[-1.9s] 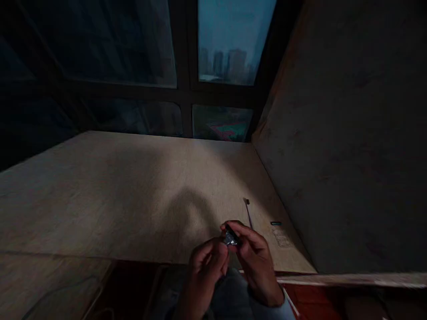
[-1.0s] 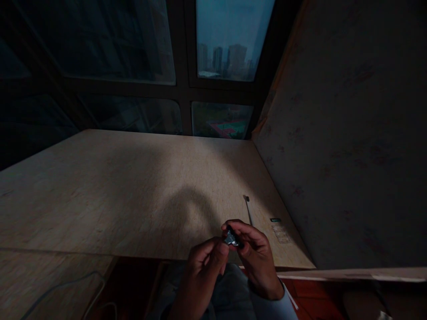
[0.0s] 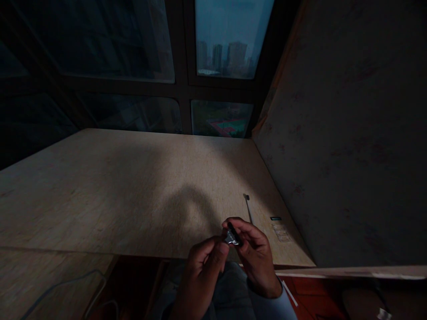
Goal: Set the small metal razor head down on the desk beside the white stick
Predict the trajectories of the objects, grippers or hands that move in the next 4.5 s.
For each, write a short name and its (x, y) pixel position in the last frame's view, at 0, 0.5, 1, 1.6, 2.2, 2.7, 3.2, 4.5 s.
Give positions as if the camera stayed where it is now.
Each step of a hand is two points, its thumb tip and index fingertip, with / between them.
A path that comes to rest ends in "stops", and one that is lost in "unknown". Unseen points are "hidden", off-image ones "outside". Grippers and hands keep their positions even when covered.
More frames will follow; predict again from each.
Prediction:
left hand: (226, 241)/(221, 269) (227, 241)/(222, 269) (226, 243)/(220, 271) (224, 247)/(233, 267) (226, 248)/(234, 260) (229, 247)/(223, 268) (224, 243)/(218, 268) (231, 247)/(224, 272)

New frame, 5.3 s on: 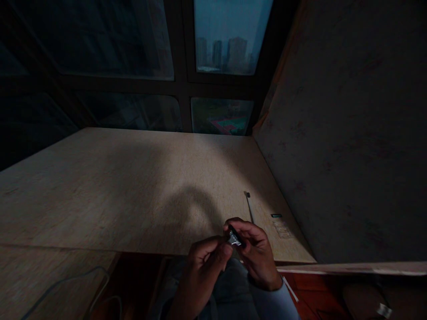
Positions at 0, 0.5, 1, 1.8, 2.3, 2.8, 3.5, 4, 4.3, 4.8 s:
metal razor with dark head: (234, 238) (233, 238) (235, 236) (242, 235) (247, 228) (247, 216) (266, 208) stops
left hand: (229, 243)/(222, 268) (232, 242)/(228, 267) (234, 239)/(229, 265) (240, 239)/(238, 259) (245, 235)/(242, 253) (256, 224)/(254, 221) (248, 220)/(249, 215) (237, 219)/(241, 215) stops
right hand: (243, 246)/(230, 224) (243, 249)/(232, 227) (244, 246)/(233, 223) (254, 245)/(244, 222) (256, 233)/(248, 217) (264, 238)/(260, 229) (271, 217)/(268, 223) (269, 214)/(265, 218) (274, 211)/(271, 217) (281, 230)/(281, 222)

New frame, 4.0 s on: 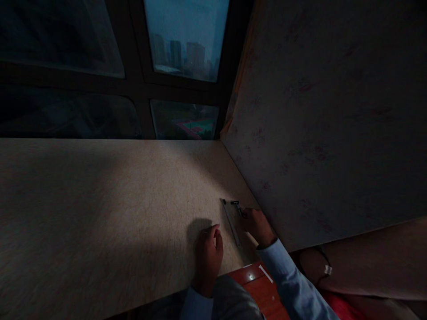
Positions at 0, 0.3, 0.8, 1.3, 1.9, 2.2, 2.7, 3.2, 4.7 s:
clear plastic blade case with dark cartridge: (256, 226) (256, 226) (256, 226) (256, 223) (255, 225) (261, 226) (264, 232) (269, 238) (257, 234)
left hand: (217, 232)/(221, 226) (218, 232)/(220, 227) (218, 233)/(220, 229) (218, 234)/(219, 229) (218, 234)/(220, 230) (218, 233)/(220, 229) (251, 252)/(258, 242) (248, 247)/(255, 238) (223, 233)/(226, 230)
right hand: (245, 218)/(243, 223) (249, 214)/(247, 221) (257, 231)/(256, 223) (256, 221)/(255, 218) (251, 214)/(251, 212) (261, 220)/(258, 216) (263, 225)/(260, 226) (266, 230)/(262, 233) (254, 225)/(252, 222)

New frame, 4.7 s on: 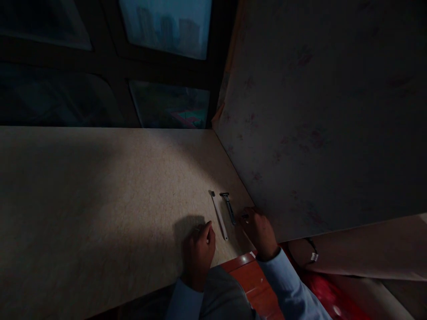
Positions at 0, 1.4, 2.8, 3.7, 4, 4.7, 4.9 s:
left hand: (209, 227)/(213, 223) (237, 244)/(240, 229) (241, 240)/(241, 227) (241, 242)/(242, 231) stops
right hand: (242, 217)/(241, 214) (252, 223)/(241, 218) (243, 222)/(235, 223) (246, 225)/(237, 220) stops

